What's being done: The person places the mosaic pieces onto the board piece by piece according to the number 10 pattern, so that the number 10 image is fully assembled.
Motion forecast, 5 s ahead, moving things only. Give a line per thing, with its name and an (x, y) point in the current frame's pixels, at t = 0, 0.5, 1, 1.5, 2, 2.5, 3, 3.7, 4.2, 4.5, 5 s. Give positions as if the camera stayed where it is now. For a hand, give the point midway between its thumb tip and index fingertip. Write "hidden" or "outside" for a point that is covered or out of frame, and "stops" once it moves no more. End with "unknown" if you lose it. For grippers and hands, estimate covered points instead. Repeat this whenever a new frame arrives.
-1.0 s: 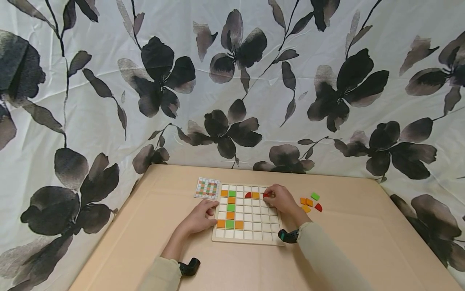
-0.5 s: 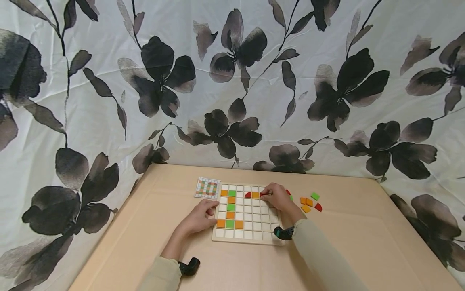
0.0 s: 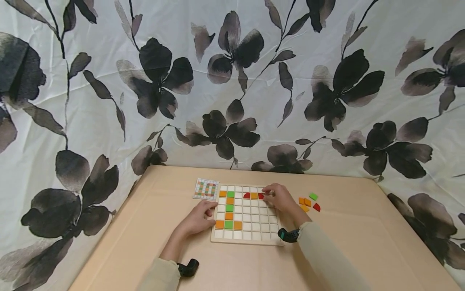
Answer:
green square tile: hidden hidden hidden (300, 216) (300, 217) (291, 212) (277, 207) (263, 204) stops
right hand: (262, 196) (273, 197) (288, 207) (299, 218) (301, 220) (291, 214) (276, 209) (261, 205) (261, 204) (265, 206) (279, 212)

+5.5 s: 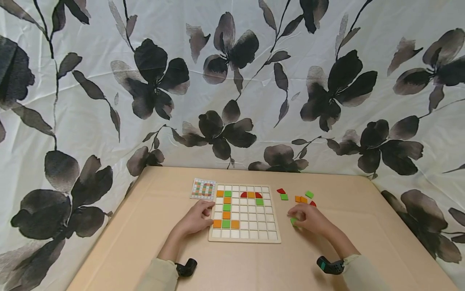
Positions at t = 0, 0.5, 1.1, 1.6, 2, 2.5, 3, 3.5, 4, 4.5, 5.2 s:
green square tile: (294, 221) (295, 222) (284, 219) (269, 212) (256, 208) (246, 205) (244, 202) stops
right hand: (290, 221) (294, 225) (284, 222) (267, 215) (254, 210) (243, 207) (241, 204) (241, 203) (247, 203) (260, 204) (287, 207)

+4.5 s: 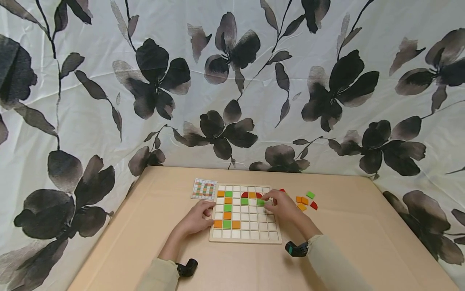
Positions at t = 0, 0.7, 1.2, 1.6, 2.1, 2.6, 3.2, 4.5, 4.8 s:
orange square tile: (302, 207) (302, 207) (301, 208) (299, 210) (292, 210) (272, 209) (261, 211) stops
right hand: (261, 205) (288, 208) (301, 210) (299, 212) (293, 213) (272, 212) (261, 214) (292, 205) (299, 205)

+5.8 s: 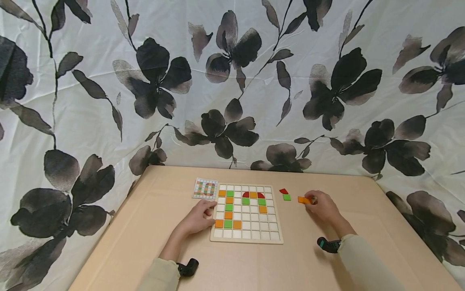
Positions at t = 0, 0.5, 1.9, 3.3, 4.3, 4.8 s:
orange square tile: (307, 200) (296, 203) (255, 210) (246, 208) stops
right hand: (305, 203) (295, 205) (252, 213) (261, 206) (284, 203) (279, 206)

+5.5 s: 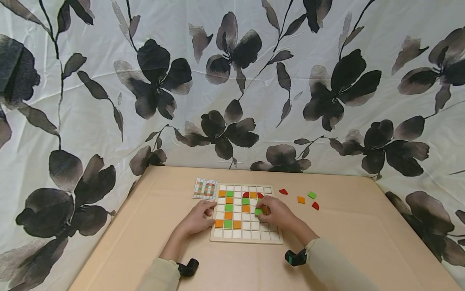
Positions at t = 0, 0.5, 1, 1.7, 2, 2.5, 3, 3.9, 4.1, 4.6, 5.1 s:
green square tile: (259, 212) (246, 216) stops
green square tile: (312, 195) (312, 195) (312, 195) (312, 195) (312, 195) (312, 195) (306, 199) (290, 204) (283, 207) (268, 215) (263, 218)
right hand: (256, 215) (244, 219) (250, 216) (287, 205) (299, 201) (307, 199) (305, 201) (288, 206) (282, 209) (266, 219) (261, 221)

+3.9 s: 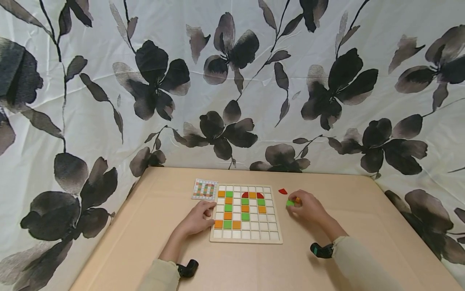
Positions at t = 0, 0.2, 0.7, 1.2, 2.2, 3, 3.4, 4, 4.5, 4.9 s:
green square tile: (290, 203) (283, 206) (268, 215) (263, 217) stops
red quarter-circle tile: (283, 191) (283, 191) (283, 191) (283, 191) (283, 191) (282, 192) (283, 196) (273, 204) (254, 219) (246, 224)
right hand: (288, 205) (281, 208) (266, 218) (261, 220) (277, 202) (281, 195) (283, 200) (270, 208) (252, 223) (244, 228)

